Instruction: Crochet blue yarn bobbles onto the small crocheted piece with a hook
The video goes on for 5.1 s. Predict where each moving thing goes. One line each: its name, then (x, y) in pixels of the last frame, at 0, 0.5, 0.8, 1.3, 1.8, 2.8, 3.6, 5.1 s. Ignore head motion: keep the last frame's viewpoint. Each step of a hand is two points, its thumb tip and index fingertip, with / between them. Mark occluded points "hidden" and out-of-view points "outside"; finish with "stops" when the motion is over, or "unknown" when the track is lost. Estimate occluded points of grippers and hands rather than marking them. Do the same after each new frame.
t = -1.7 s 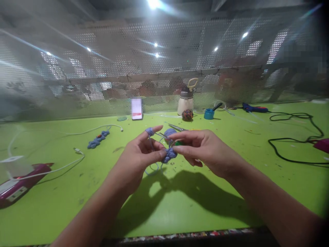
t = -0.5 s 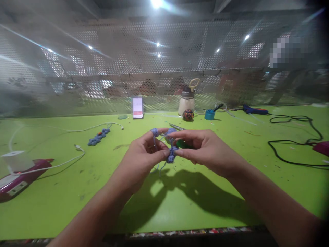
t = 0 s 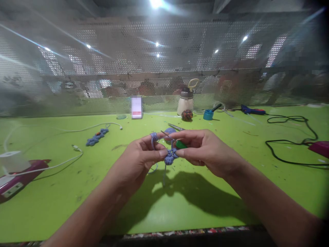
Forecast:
small blue crocheted piece: (170, 156) (171, 156) (170, 156) (170, 157) (172, 156) (169, 153) (167, 154) (166, 140)
green-handled crochet hook: (178, 143) (178, 143) (178, 143) (178, 143) (179, 143) (186, 144) (190, 148) (176, 150)
left hand: (171, 152)/(171, 139) (171, 151)/(170, 134) (171, 150)/(168, 132) (173, 152)/(169, 133) (177, 154)/(168, 131) (169, 150)/(167, 133) (169, 149)/(168, 134) (165, 145)/(155, 116)
right hand: (174, 155)/(163, 140) (175, 155)/(165, 140) (175, 155)/(165, 141) (174, 155)/(166, 141) (174, 152)/(167, 141) (186, 149)/(171, 147) (186, 152)/(170, 150) (167, 146)/(164, 136)

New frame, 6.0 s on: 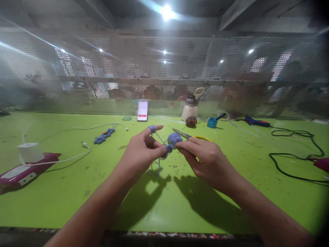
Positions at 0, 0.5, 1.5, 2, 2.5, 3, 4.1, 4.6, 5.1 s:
green-handled crochet hook: (186, 151) (188, 150) (184, 151) (178, 156) (180, 153) (176, 148) (178, 152) (180, 148) (179, 149)
left hand: (172, 149)/(162, 128) (167, 148)/(165, 132) (173, 150)/(170, 135) (172, 147)/(172, 131) (172, 149)/(175, 135) (172, 149)/(172, 139) (171, 153)/(169, 143) (172, 150)/(164, 150) (172, 154)/(155, 121)
right hand: (181, 149)/(175, 151) (186, 151)/(180, 153) (179, 153)/(167, 149) (173, 146)/(170, 145) (173, 149)/(170, 148) (171, 153)/(166, 144) (174, 155)/(163, 148) (176, 149)/(166, 141) (175, 154)/(166, 146)

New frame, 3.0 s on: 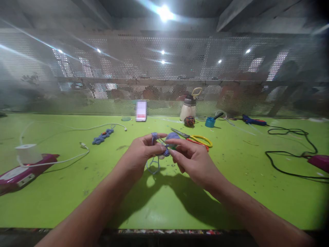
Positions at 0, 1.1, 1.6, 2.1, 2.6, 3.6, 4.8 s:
small blue crocheted piece: (166, 152) (166, 153) (168, 151) (164, 154) (164, 159) (164, 155) (169, 147)
green-handled crochet hook: (174, 148) (176, 151) (177, 147) (177, 148) (178, 152) (181, 152) (179, 143)
left hand: (170, 148)/(169, 138) (169, 151)/(166, 142) (169, 149)/(162, 149) (170, 153)/(154, 121) (171, 159)/(157, 124) (168, 155)/(159, 125) (172, 147)/(159, 122)
right hand: (169, 152)/(164, 143) (172, 154)/(161, 148) (173, 149)/(164, 140) (173, 153)/(164, 145) (175, 156)/(162, 152) (177, 152)/(165, 150) (177, 148)/(171, 140)

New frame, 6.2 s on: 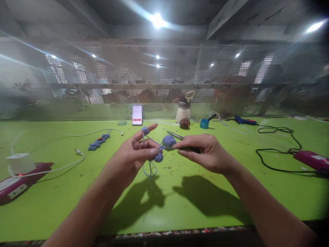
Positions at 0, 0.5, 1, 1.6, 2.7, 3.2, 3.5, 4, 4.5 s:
small blue crocheted piece: (159, 156) (161, 157) (163, 154) (165, 159) (162, 168) (167, 154) (162, 155) (159, 155) (162, 161)
green-handled crochet hook: (182, 148) (177, 153) (173, 154) (173, 152) (178, 159) (179, 156) (175, 150) stops
left hand: (163, 151)/(156, 126) (165, 152)/(165, 137) (169, 155)/(160, 127) (167, 158)/(163, 131) (165, 167)/(166, 131) (167, 154)/(170, 131) (162, 154)/(165, 129) (160, 153)/(165, 135) (163, 159)/(169, 140)
right hand: (179, 152)/(173, 150) (175, 154)/(168, 152) (169, 151)/(171, 152) (170, 154)/(161, 146) (172, 161)/(163, 154) (172, 152)/(164, 139) (172, 150)/(164, 139) (174, 154)/(165, 145) (173, 156)/(163, 146)

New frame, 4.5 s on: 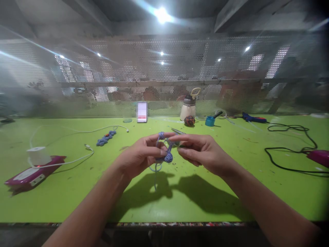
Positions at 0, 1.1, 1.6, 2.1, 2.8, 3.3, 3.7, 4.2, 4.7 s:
small blue crocheted piece: (167, 156) (164, 156) (164, 154) (169, 145) (163, 149) stops
green-handled crochet hook: (181, 145) (186, 151) (184, 152) (184, 152) (180, 150) (179, 151) (177, 151) stops
left hand: (168, 155)/(174, 136) (166, 154)/(173, 141) (169, 155)/(175, 147) (163, 150)/(171, 147) (166, 148)/(168, 134) (160, 150)/(157, 147) (166, 153)/(166, 136) (166, 151)/(164, 126) (163, 150)/(165, 135)
right hand: (178, 151)/(168, 142) (183, 155)/(170, 153) (182, 153)/(168, 153) (181, 154)/(170, 156) (174, 151)/(163, 146) (176, 155)/(162, 151) (173, 155)/(164, 147) (173, 153)/(166, 145) (173, 151)/(168, 144)

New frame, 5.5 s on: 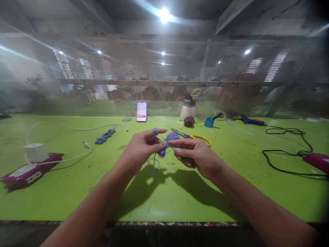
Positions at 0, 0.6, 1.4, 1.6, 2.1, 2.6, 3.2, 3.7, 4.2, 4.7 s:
small blue crocheted piece: (162, 151) (168, 140) (165, 150) (163, 149) (164, 151) (170, 150) (168, 149) (168, 153) (169, 145) (168, 146)
green-handled crochet hook: (180, 153) (179, 153) (185, 144) (186, 144) (181, 149) (178, 149) (181, 145) (179, 146) (181, 150) (182, 151)
left hand: (172, 145)/(167, 132) (168, 143)/(172, 128) (169, 143)/(166, 125) (169, 142)/(166, 127) (168, 145)/(169, 134) (174, 150)/(174, 128) (168, 146)/(169, 127) (167, 154)/(174, 132) (172, 149)/(175, 156) (167, 145)/(158, 126)
right hand: (172, 151)/(168, 144) (171, 148)/(169, 142) (181, 147)/(174, 143) (184, 147)/(175, 145) (180, 153)/(173, 148) (176, 148)/(169, 136) (180, 148)/(172, 138) (176, 149)/(169, 142) (175, 146)/(171, 139) (174, 144)/(171, 136)

